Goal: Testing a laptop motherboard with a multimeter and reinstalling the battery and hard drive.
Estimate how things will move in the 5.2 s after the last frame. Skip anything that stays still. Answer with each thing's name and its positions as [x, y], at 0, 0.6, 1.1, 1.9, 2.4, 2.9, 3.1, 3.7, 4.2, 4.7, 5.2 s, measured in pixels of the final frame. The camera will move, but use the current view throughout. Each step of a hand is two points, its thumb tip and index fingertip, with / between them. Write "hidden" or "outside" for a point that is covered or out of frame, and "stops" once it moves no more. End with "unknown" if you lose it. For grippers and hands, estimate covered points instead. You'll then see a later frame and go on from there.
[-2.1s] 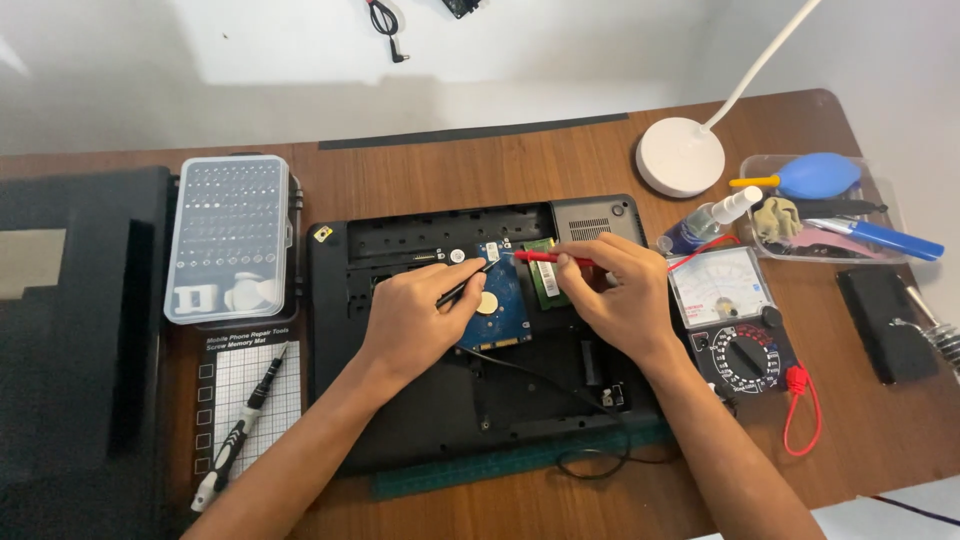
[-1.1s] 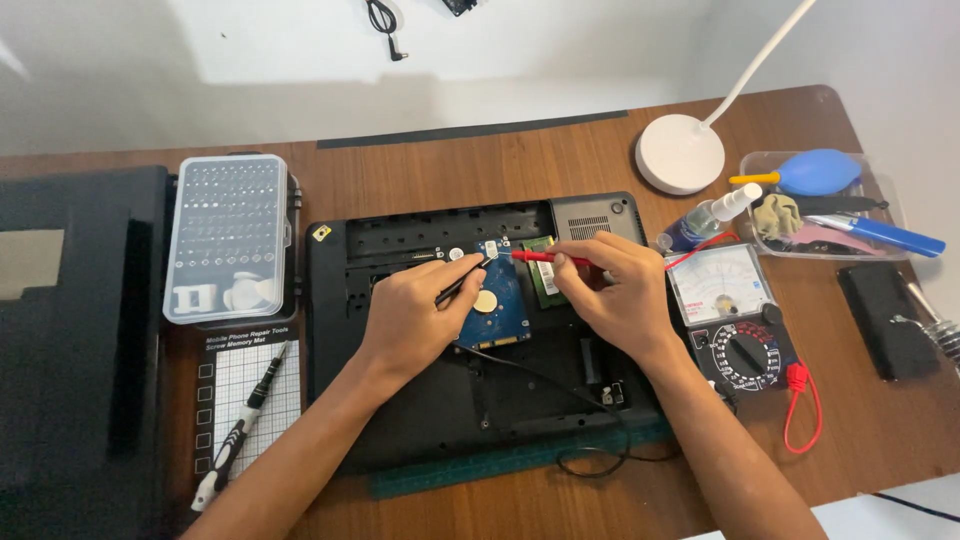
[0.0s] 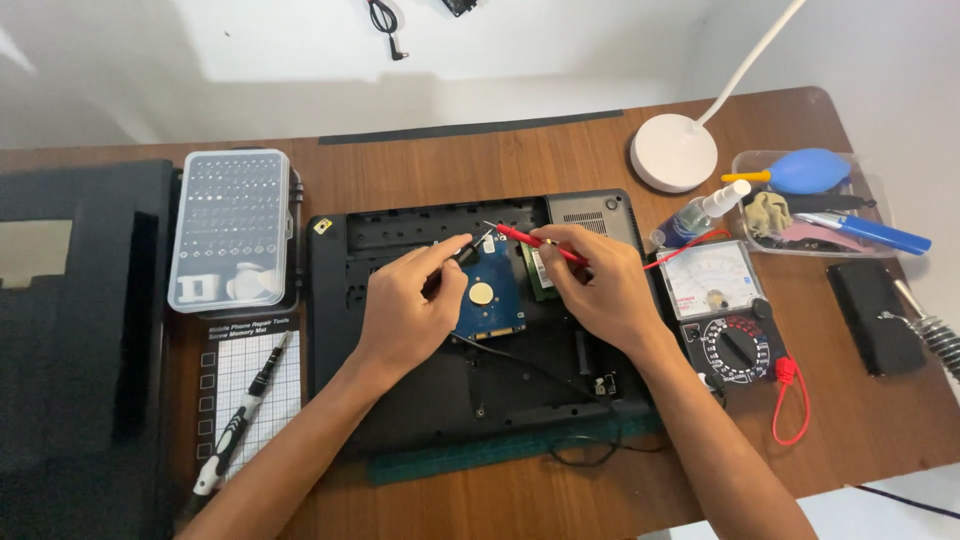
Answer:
red multimeter probe: [534, 241] [551, 248] [654, 227] [767, 265] [752, 289] [720, 321] [727, 329] stops
black multimeter probe: [461, 255] [537, 267] [629, 262] [734, 284] [721, 287] stops
left hand: [449, 259]/[471, 241] [540, 274]/[547, 255] [651, 286]/[645, 250] [761, 313]/[736, 281] [725, 293]/[716, 308] [704, 260]/[716, 255] [636, 246]/[644, 227] [448, 243]/[446, 217] [422, 259]/[412, 233] [151, 272]/[114, 241] [44, 329]/[3, 307]
right hand: [546, 243]/[533, 231] [555, 265]/[569, 251] [656, 257]/[665, 258] [765, 285]/[768, 283] [749, 283]/[752, 282] [746, 282]/[751, 286] [746, 277]/[750, 280] [671, 224]/[675, 243] [489, 266]/[489, 255] [224, 295]/[173, 279] [117, 316]/[15, 304]

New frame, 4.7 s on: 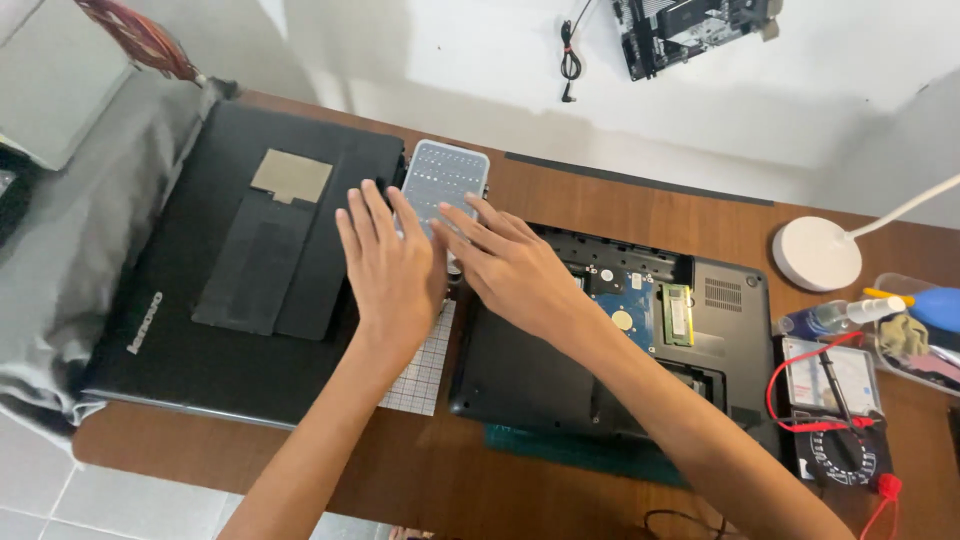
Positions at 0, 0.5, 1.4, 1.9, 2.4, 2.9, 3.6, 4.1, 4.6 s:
long black laptop battery: [330, 247] [330, 247] [351, 226] [419, 200] [612, 244] [610, 242] [616, 252] [622, 255] [624, 254]
blue laptop hard drive: [622, 310] [622, 310] [622, 310] [622, 310] [622, 310] [618, 316] [581, 349] [551, 350] [552, 348]
left hand: [410, 220]/[395, 191] [316, 237]/[298, 213] [355, 265]/[315, 230] [413, 243]/[387, 202] [599, 267]/[618, 218] [588, 266]/[604, 225] [592, 273]/[606, 230] [607, 275]/[620, 232] [608, 273]/[621, 233]
right hand: [461, 254]/[436, 231] [357, 243]/[311, 213] [358, 236]/[325, 221] [425, 216]/[391, 184] [632, 267]/[626, 217] [628, 308]/[642, 279] [573, 397]/[588, 313] [544, 389]/[564, 310] [665, 313]/[664, 298]

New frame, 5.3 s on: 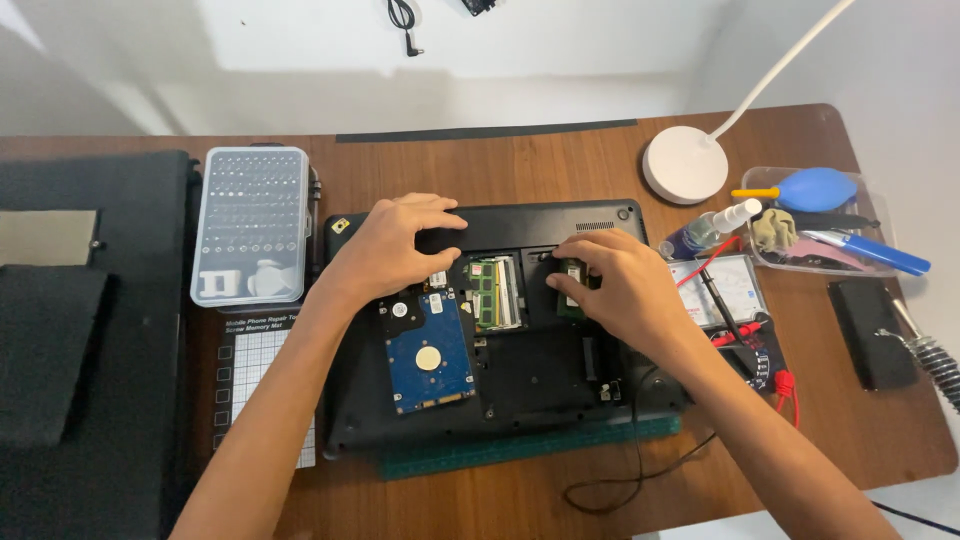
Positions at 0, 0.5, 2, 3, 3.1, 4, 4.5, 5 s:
long black laptop battery: [468, 228] [469, 228] [453, 240] [143, 300] [136, 306] [129, 315] [255, 283] [423, 270]
left hand: [452, 252]/[469, 221] [456, 250]/[465, 217] [427, 270]/[446, 223] [151, 333]/[108, 295] [147, 343]/[106, 306] [141, 338]/[86, 314] [266, 318]/[226, 277] [416, 302]/[401, 260]
right hand: [560, 276]/[560, 253] [494, 261]/[490, 200] [468, 266]/[450, 209] [200, 284]/[108, 272] [196, 297]/[103, 282] [178, 317]/[104, 288] [303, 291]/[245, 243] [451, 298]/[427, 229]

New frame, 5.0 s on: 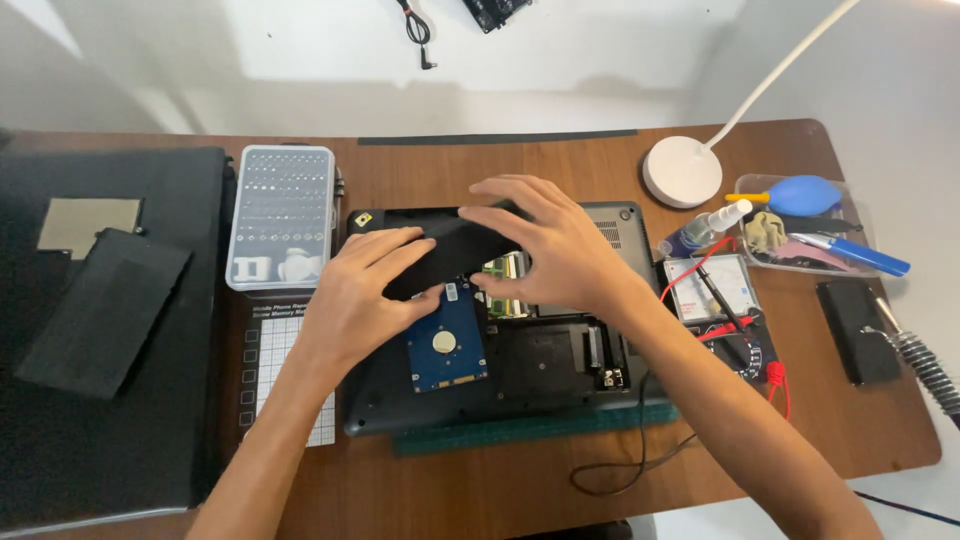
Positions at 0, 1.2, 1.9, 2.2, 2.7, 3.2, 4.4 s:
long black laptop battery: [450, 251] [281, 224] [276, 236] stops
blue laptop hard drive: [444, 336] [425, 331] [427, 333] [456, 292] [515, 269] [523, 296] [524, 329]
left hand: [441, 282]/[429, 242] [298, 253]/[264, 223] [332, 255]/[319, 231] [442, 299]/[410, 263] [516, 301]/[506, 254] [507, 324]/[510, 276] [544, 332]/[526, 305]
right hand: [473, 279]/[455, 213] [446, 396]/[418, 309] [448, 394]/[422, 310] [469, 358]/[477, 284] [532, 328]/[550, 224] [584, 273]/[566, 253] [533, 271]/[505, 278]

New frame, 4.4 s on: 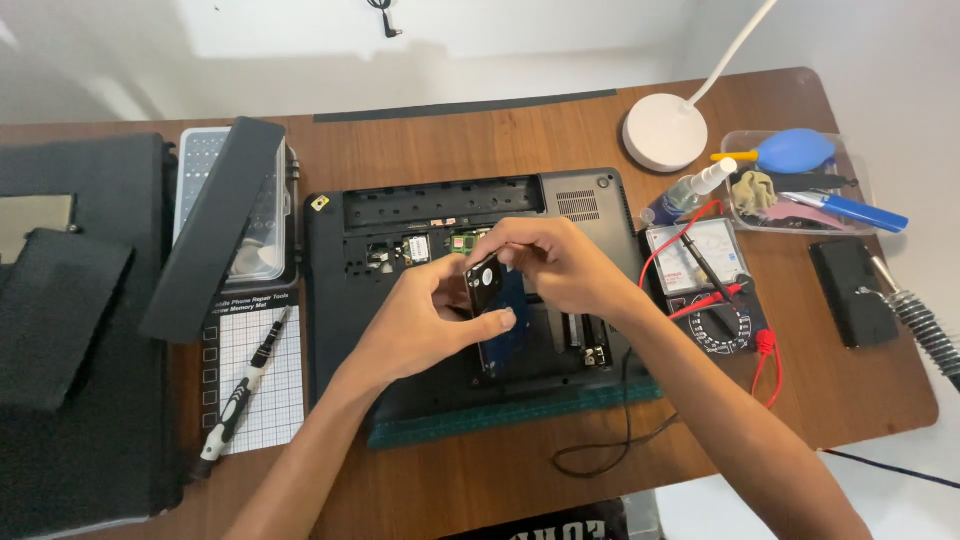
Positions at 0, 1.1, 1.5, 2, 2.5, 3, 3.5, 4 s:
blue laptop hard drive: [497, 312] [509, 322] [503, 331] [522, 339] stops
left hand: [511, 317]/[495, 287] [488, 332]/[481, 266] [478, 370]/[457, 289] [521, 386]/[480, 302] [512, 390]/[494, 308] [519, 383]/[498, 302] [503, 376]/[505, 322] [512, 371]/[510, 324]
right hand: [500, 250]/[469, 260] [552, 281]/[543, 284] [579, 353]/[579, 304] [582, 342]/[579, 310] [580, 324]/[579, 304] [590, 324]/[592, 304] [587, 321]/[587, 307] [587, 320]/[584, 312]

